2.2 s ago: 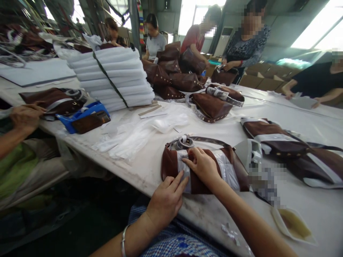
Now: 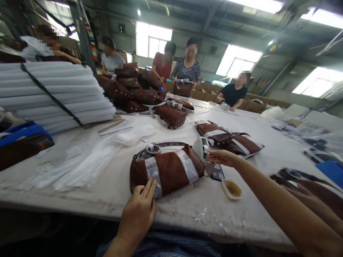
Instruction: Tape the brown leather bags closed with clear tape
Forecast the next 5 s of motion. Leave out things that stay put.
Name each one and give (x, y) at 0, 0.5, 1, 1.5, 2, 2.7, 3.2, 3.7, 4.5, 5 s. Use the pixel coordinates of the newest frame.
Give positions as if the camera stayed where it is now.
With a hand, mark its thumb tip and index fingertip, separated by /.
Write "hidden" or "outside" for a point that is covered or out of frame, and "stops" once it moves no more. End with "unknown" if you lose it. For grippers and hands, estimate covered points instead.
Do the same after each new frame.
piece of clear tape: hidden (211, 151) (209, 174) (218, 171) (158, 178) (149, 173) (151, 174) (152, 171) hidden hidden
left hand: (149, 198)/(156, 180) (149, 198)/(156, 179) (149, 198)/(156, 180) (149, 198)/(157, 177) (149, 201)/(152, 176) (150, 202)/(154, 188) (150, 202)/(155, 191) (149, 202)/(155, 188) (146, 209)/(156, 189) (164, 165)/(163, 151)
right hand: (207, 153)/(208, 155) (215, 149)/(213, 150) (212, 171)/(211, 173) (227, 175)/(218, 171) (162, 177)/(164, 179) (152, 173)/(154, 169) (153, 174)/(153, 169) (152, 167)/(151, 159) (147, 158)/(145, 159) (180, 183)/(175, 192)

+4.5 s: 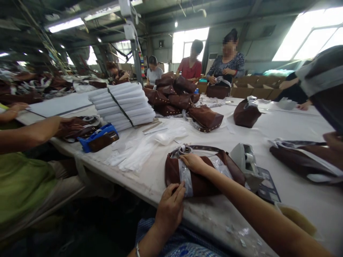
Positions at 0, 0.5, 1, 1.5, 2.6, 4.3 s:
brown leather bag with two white bands: (203, 176) (206, 176) (205, 173) (200, 169) (196, 168) (188, 165)
left hand: (177, 202)/(187, 188) (196, 166)/(195, 153) (187, 182)/(190, 169) (170, 186)/(170, 184) (167, 180)/(167, 181) (171, 164)/(157, 152)
right hand: (180, 158)/(178, 159) (213, 188)/(207, 197) (212, 199)/(207, 193) (204, 183)/(202, 184) (175, 184)/(172, 168) (202, 172)/(192, 174)

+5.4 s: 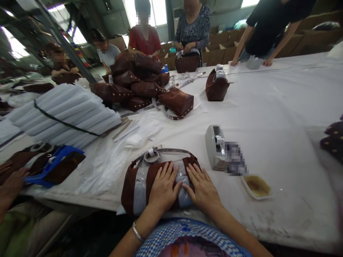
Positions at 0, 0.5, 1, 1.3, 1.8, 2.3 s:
brown leather bag with two white bands: (161, 184) (178, 164) (161, 182) (165, 186) (174, 176) (164, 178)
right hand: (186, 185)/(187, 169) (169, 176)/(170, 156) (172, 179)/(173, 162) (192, 173)/(201, 159) (205, 176)/(207, 158) (209, 172)/(202, 159)

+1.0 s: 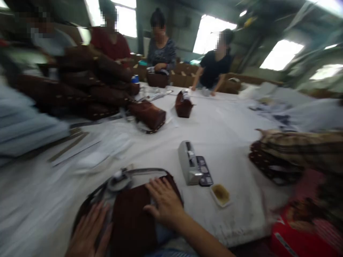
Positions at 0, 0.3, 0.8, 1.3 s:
brown leather bag with two white bands: (131, 218) (137, 221) (151, 206) (137, 211)
left hand: (117, 219)/(116, 202) (82, 233)/(63, 227) (72, 247)/(67, 230) (64, 234)/(81, 215)
right hand: (146, 209)/(146, 185) (168, 195)/(175, 175) (183, 195)/(183, 175) (187, 191)/(179, 178)

